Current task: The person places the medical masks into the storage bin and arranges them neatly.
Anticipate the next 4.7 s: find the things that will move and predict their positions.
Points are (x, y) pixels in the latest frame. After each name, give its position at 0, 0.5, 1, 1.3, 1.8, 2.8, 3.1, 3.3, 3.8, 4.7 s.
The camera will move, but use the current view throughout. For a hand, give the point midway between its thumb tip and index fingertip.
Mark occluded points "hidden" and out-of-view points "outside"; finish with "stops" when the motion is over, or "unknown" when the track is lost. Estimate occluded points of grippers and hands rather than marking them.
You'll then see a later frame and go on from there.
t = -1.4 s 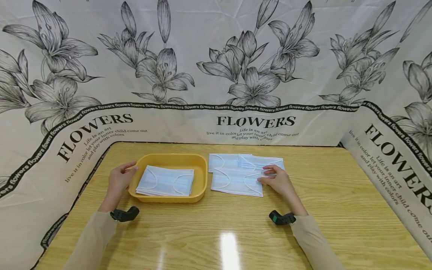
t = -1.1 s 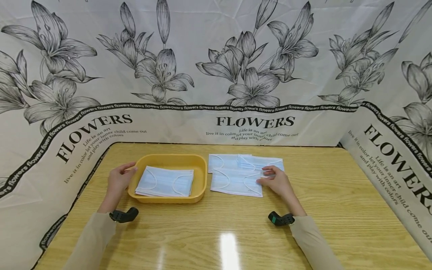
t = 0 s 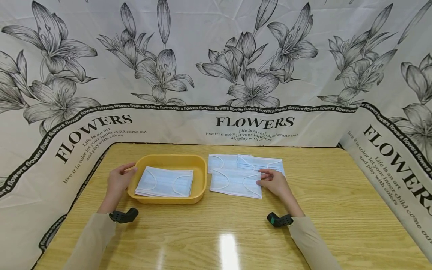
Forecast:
light blue medical mask: (236, 183) (235, 183) (238, 184) (240, 183) (243, 181) (243, 174) (242, 172) (240, 169) (232, 168) (211, 173)
right hand: (264, 175) (263, 174) (266, 174) (269, 172) (271, 170) (273, 163) (273, 160) (272, 159) (265, 158) (242, 163)

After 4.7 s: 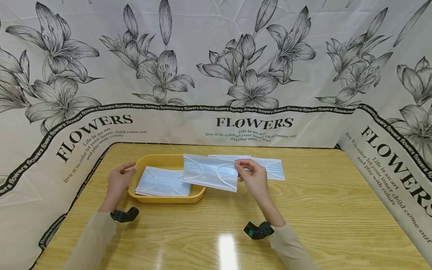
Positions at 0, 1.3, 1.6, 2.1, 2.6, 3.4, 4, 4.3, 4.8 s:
light blue medical mask: (211, 173) (184, 176) (180, 176) (176, 176) (172, 176) (167, 178) stops
right hand: (241, 163) (215, 164) (211, 164) (206, 165) (201, 165) (194, 167) stops

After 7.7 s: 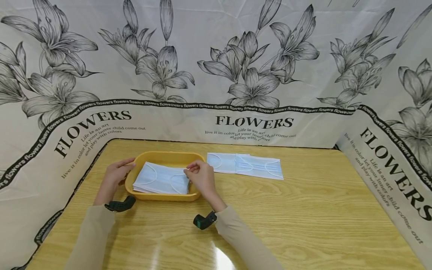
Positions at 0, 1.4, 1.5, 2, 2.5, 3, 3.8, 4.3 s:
right hand: (192, 169) (198, 173) (201, 173) (216, 172) (233, 174) (254, 173) (277, 171) (282, 168)

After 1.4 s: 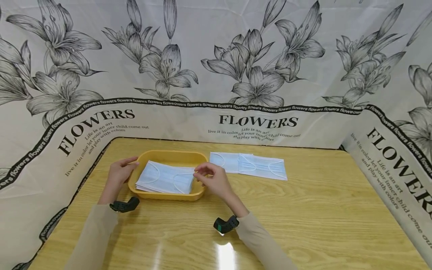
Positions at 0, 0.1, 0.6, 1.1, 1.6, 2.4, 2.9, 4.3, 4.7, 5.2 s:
right hand: (201, 173) (204, 173) (219, 172) (236, 174) (257, 173) (281, 171) (287, 168) (287, 161) stops

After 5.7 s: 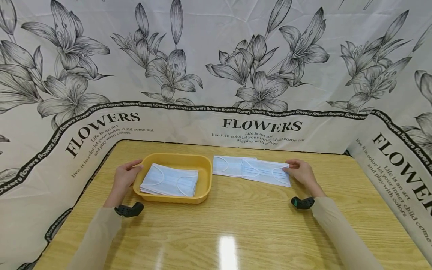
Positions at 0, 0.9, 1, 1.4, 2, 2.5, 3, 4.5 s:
light blue medical mask: (266, 172) (269, 172) (271, 173) (274, 172) (276, 171) (277, 170) (274, 166) (218, 166)
right hand: (290, 164) (297, 164) (299, 164) (303, 165) (309, 166) (312, 165) (310, 163) (253, 159)

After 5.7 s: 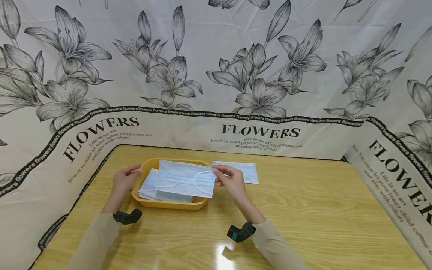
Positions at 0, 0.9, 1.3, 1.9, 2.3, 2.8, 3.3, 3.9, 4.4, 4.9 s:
light blue medical mask: (186, 178) (172, 184) (170, 185) stops
right hand: (220, 168) (206, 172) (202, 174) (201, 176) (200, 177) (199, 178) (199, 178) (200, 178) stops

